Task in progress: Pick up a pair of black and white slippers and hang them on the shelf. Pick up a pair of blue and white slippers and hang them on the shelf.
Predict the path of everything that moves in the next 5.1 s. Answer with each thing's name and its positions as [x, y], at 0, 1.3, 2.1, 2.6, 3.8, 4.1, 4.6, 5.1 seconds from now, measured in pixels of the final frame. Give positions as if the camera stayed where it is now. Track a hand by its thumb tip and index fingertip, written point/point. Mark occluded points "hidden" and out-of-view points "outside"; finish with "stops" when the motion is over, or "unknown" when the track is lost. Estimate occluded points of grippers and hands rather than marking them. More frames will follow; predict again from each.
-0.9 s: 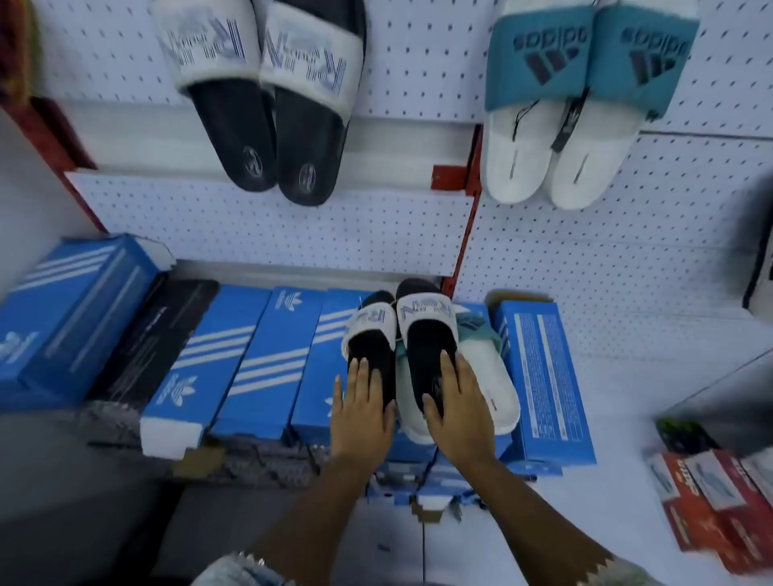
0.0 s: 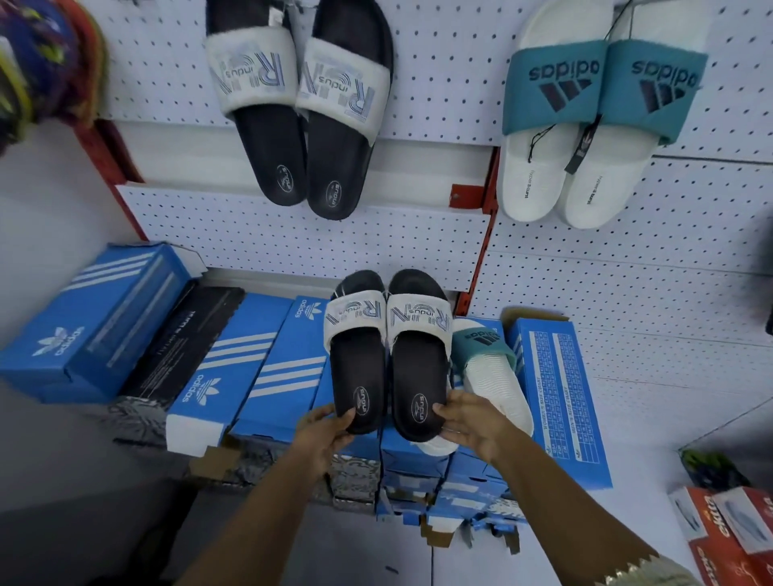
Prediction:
pair of black and white slippers: [388, 350] [279, 138] [269, 119] stops
pair of teal and white Adidas slippers: [481, 381] [481, 381] [458, 376] [463, 381] [568, 219] [656, 105] [675, 70] [621, 143]
left hand: [353, 418]/[345, 412] [236, 236]/[219, 225] [434, 400]/[418, 366] [431, 407]/[410, 411] [480, 291]/[463, 252] [528, 205]/[520, 157] [539, 191]/[531, 143] [525, 225]/[512, 185]
right hand: [432, 410]/[430, 399] [334, 220]/[338, 200] [461, 393]/[475, 360] [509, 416]/[527, 409] [581, 317]/[581, 301] [644, 237]/[648, 219] [660, 214]/[661, 194] [625, 243]/[630, 225]

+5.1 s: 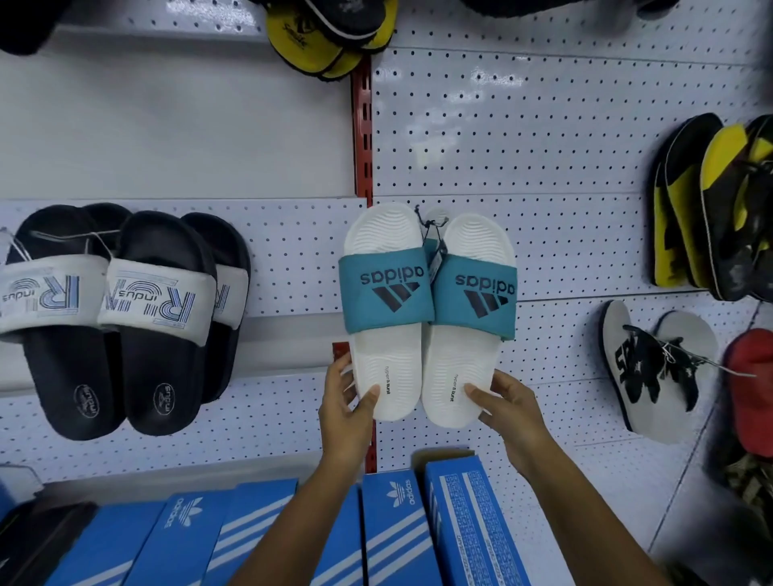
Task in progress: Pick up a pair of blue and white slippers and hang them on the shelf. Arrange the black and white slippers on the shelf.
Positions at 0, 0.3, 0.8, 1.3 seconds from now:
pair of black and white slippers: [109, 320] [109, 320] [109, 320] [145, 322]
pair of teal and white Adidas slippers: [428, 314] [431, 313] [423, 306] [413, 327]
left hand: [379, 387]/[360, 353] [393, 350]/[366, 302] [401, 354]/[386, 308] [124, 341]/[90, 299]
right hand: [467, 388]/[470, 369] [466, 340]/[510, 296] [442, 340]/[456, 297] [186, 352]/[188, 299]

